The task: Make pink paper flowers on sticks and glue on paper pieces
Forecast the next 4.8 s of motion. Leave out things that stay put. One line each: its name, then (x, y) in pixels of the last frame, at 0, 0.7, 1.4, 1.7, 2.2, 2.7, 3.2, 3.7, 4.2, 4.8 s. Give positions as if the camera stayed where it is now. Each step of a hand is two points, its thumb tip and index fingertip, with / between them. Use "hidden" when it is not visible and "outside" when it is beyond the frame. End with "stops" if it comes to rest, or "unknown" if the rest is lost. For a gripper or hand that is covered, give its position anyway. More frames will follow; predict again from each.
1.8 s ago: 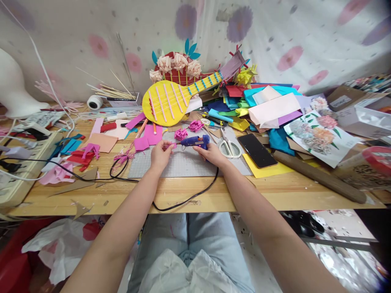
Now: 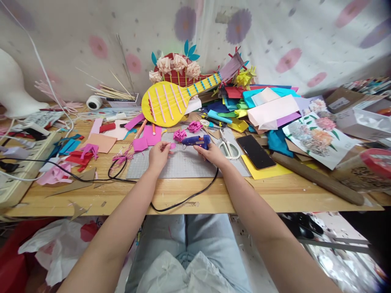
blue hot glue gun: (197, 141) (212, 131) (212, 129) (212, 129) (213, 129) (214, 129) (214, 129) (214, 130) (214, 131) (206, 137)
left hand: (171, 145)/(171, 145) (170, 129)/(169, 124) (176, 133)/(181, 129) (175, 138)/(182, 127) (172, 142)/(181, 124) (173, 139)/(178, 119) (184, 136)/(181, 129) (181, 140)/(177, 133) (181, 135)/(173, 136) (161, 143)/(158, 146)
right hand: (194, 146)/(199, 152) (210, 132)/(207, 139) (210, 132)/(208, 138) (209, 131)/(207, 138) (210, 131)/(207, 138) (211, 131)/(208, 139) (212, 132)/(209, 138) (212, 132)/(207, 140) (210, 133)/(208, 140) (202, 140)/(200, 146)

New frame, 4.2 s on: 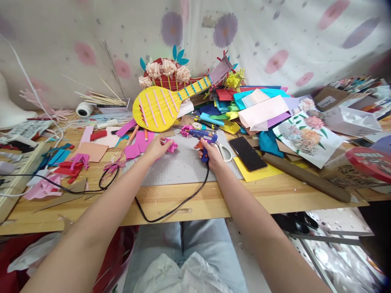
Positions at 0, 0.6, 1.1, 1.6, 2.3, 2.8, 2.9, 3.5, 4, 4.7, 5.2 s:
blue hot glue gun: (205, 136) (197, 143) (200, 139) (200, 139) (197, 138) (176, 135) (175, 134) (169, 133) (171, 131) (187, 148) (187, 148)
small pink paper petal: (157, 154) (157, 154) (157, 153) (158, 151) (158, 149) (158, 146) (157, 146) (158, 145) (159, 150) stops
left hand: (173, 141)/(166, 141) (153, 150)/(151, 153) (156, 156)/(155, 151) (158, 151)/(158, 146) (144, 141)/(143, 141) (157, 143)/(157, 143) (154, 142)/(156, 142) (161, 147)/(159, 145) (164, 151)/(162, 150) (160, 149)/(160, 150) (161, 149)/(161, 150)
right hand: (201, 138)/(200, 144) (193, 146)/(192, 151) (197, 143)/(195, 148) (197, 142)/(195, 148) (192, 143)/(192, 145) (165, 149)/(173, 144) (160, 147)/(170, 143) (164, 148)/(168, 140) (167, 145)/(171, 138) (183, 154)/(189, 159) (183, 155)/(190, 159)

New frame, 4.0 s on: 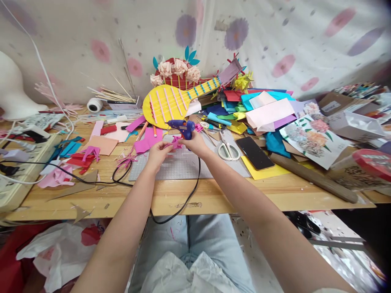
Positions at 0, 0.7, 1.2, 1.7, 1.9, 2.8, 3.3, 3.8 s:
blue hot glue gun: (183, 127) (198, 143) stops
right hand: (178, 140)/(181, 133) (194, 149)/(199, 155) (193, 150)/(199, 155) (195, 149)/(200, 154) (195, 148)/(201, 154) (195, 148)/(200, 154) (194, 148)/(201, 155) (192, 150)/(199, 156)

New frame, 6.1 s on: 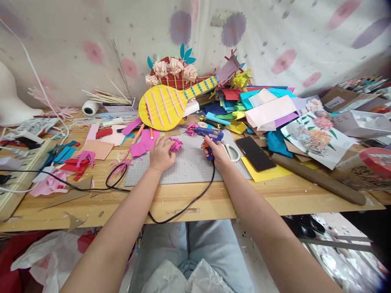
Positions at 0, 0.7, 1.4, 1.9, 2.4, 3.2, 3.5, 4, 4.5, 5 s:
small pink paper petal: hidden hidden hidden (159, 161) (157, 158) (156, 154) (157, 154) (156, 155) (155, 153) (152, 149)
left hand: (170, 152)/(176, 142) (170, 153)/(177, 145) (170, 153)/(179, 144) (155, 142)/(160, 132) (160, 158)/(154, 159) (157, 151)/(156, 151) (156, 153)/(154, 147) (154, 150)/(152, 149) (152, 149)/(154, 147) (153, 150)/(152, 145)

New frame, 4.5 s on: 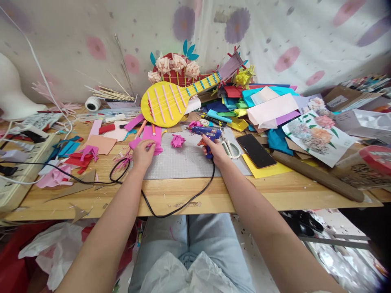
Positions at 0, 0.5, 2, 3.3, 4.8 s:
blue hot glue gun: (208, 133) (207, 134) (189, 146) stops
small pink paper petal: (157, 149) (154, 145) (165, 149) stops
left hand: (154, 144)/(155, 143) (155, 146)/(154, 141) (165, 149)/(162, 145) stops
right hand: (203, 135)/(201, 143) (202, 136)/(200, 143) (185, 153)/(188, 154) (186, 152)/(190, 156) (187, 151)/(192, 156)

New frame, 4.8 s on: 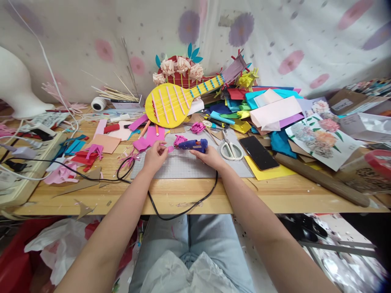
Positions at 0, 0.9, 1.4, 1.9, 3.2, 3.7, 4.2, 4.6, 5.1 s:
blue hot glue gun: (194, 145) (213, 130) stops
small pink paper petal: (170, 149) (167, 145) (169, 136) (175, 136) hidden hidden hidden hidden hidden
left hand: (168, 149)/(166, 144) (168, 148)/(165, 145) (170, 138)/(166, 139) (178, 135)/(176, 134) (180, 135)/(174, 134) (180, 137)/(176, 132) stops
right hand: (190, 151)/(195, 156) (213, 130)/(208, 139) (215, 130)/(209, 138) (214, 130)/(208, 138) stops

